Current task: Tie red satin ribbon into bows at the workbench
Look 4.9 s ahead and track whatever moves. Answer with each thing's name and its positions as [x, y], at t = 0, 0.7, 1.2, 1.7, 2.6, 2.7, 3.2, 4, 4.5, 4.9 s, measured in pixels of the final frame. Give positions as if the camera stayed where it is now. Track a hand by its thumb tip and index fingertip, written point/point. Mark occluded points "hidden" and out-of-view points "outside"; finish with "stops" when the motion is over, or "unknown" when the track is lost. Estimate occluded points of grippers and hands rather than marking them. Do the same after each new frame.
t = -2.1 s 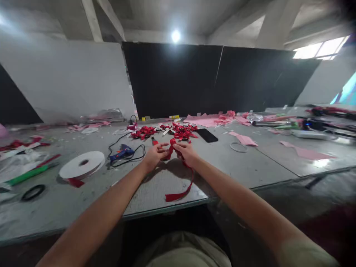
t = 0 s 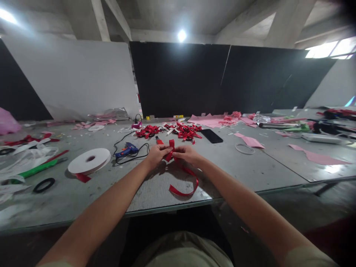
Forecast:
right hand: [171, 154]/[170, 153] [170, 153]/[173, 151] [179, 151]/[177, 148] [181, 154]/[173, 139] [176, 147]/[176, 150] [177, 147]/[176, 150] [175, 148]/[177, 152] [175, 151]/[176, 151] [173, 152]/[174, 151] [176, 148]/[179, 143]

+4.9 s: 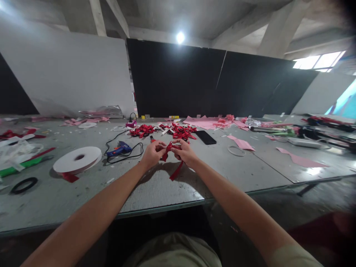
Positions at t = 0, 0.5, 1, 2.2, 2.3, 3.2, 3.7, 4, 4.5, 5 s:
red satin ribbon strip: [168, 149] [169, 148] [168, 148] [170, 143] [170, 142] [178, 152] [167, 151] stops
left hand: [169, 149]/[167, 146] [169, 149]/[168, 149] [166, 145]/[163, 146] [163, 144]/[163, 142] [162, 144]/[162, 141] [172, 155]/[176, 156] [169, 149]/[169, 151] [169, 149]/[169, 151] [166, 146]/[168, 145] [169, 150]/[170, 145]
right hand: [171, 148]/[174, 143] [169, 150]/[170, 140] [171, 144]/[169, 147] [182, 137]/[180, 140] [187, 135]/[186, 138] unknown

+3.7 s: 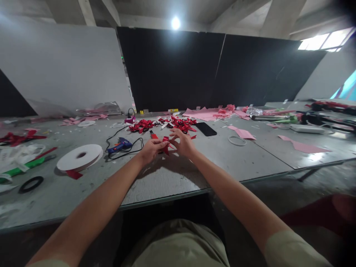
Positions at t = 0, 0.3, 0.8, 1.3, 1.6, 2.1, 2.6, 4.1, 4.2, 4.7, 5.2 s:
red satin ribbon strip: [166, 144] [165, 145] [165, 142] [166, 143] [167, 143] [169, 142] [169, 143] [168, 143] [167, 143] [167, 142] [160, 140]
left hand: [168, 143]/[169, 144] [168, 142]/[168, 144] [166, 140]/[167, 139] [169, 143]/[170, 139] [171, 147]/[172, 139] [171, 145]/[166, 137] [172, 146]/[170, 141] [170, 143]/[170, 143] [169, 142]/[169, 142] [168, 141]/[168, 143] [159, 138]/[160, 140]
right hand: [171, 140]/[168, 132] [168, 142]/[166, 137] [168, 141]/[165, 141] [167, 143]/[165, 144] [166, 142]/[166, 144] [169, 140]/[169, 139] stops

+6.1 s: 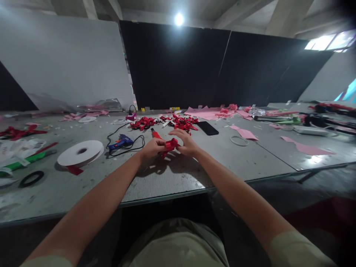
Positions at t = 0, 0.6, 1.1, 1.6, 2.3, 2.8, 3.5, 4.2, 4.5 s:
red satin ribbon strip: [171, 146] [174, 149] [169, 140] [167, 136] [170, 146] [170, 141] stops
left hand: [172, 149]/[169, 151] [172, 154]/[166, 156] [169, 142]/[166, 143] [168, 137]/[164, 139] [171, 149]/[167, 151] [172, 144]/[167, 148] [171, 143]/[168, 146] stops
right hand: [175, 145]/[167, 135] [171, 148]/[169, 142] [172, 145]/[169, 146] [170, 142]/[171, 147] [168, 146]/[168, 144] [170, 140]/[169, 140] [171, 140]/[171, 144] [170, 138]/[169, 140] [171, 137]/[172, 140]

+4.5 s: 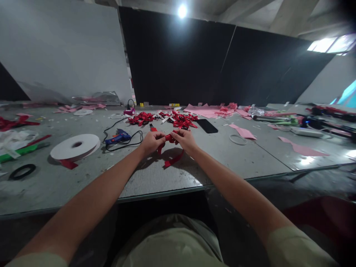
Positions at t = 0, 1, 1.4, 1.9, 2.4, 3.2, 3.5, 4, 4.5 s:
right hand: [171, 133]/[171, 136] [169, 137]/[170, 132] [171, 136]/[172, 139] [168, 139]/[170, 139] [171, 133]/[172, 136] [169, 136]/[171, 137] [167, 139]/[168, 136] [170, 136]/[174, 133] [171, 133]/[172, 128]

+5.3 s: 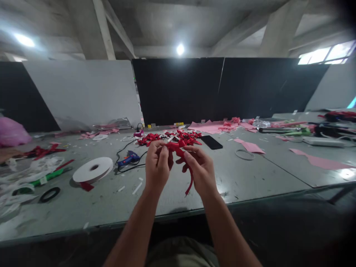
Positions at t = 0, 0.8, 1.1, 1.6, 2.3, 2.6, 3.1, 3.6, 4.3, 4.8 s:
red satin ribbon strip: [176, 149] [177, 165] [178, 163] [173, 167] [179, 166] [180, 167] [179, 169] [177, 170] [175, 168] [171, 169]
left hand: [166, 146]/[167, 146] [165, 160]/[168, 160] [178, 165]/[177, 162] [166, 159]/[165, 165] [170, 162]/[173, 156] [177, 170]/[172, 158] [181, 173]/[174, 160] [173, 176]/[174, 158] [171, 163]/[173, 158] [164, 162]/[165, 165]
right hand: [186, 150]/[184, 148] [181, 163]/[182, 168] [181, 164]/[182, 169] [179, 166]/[181, 171] [184, 162]/[183, 165] [184, 162]/[183, 166] [183, 163]/[183, 167] [183, 162]/[183, 166] [182, 164]/[179, 169] [186, 163]/[181, 163]

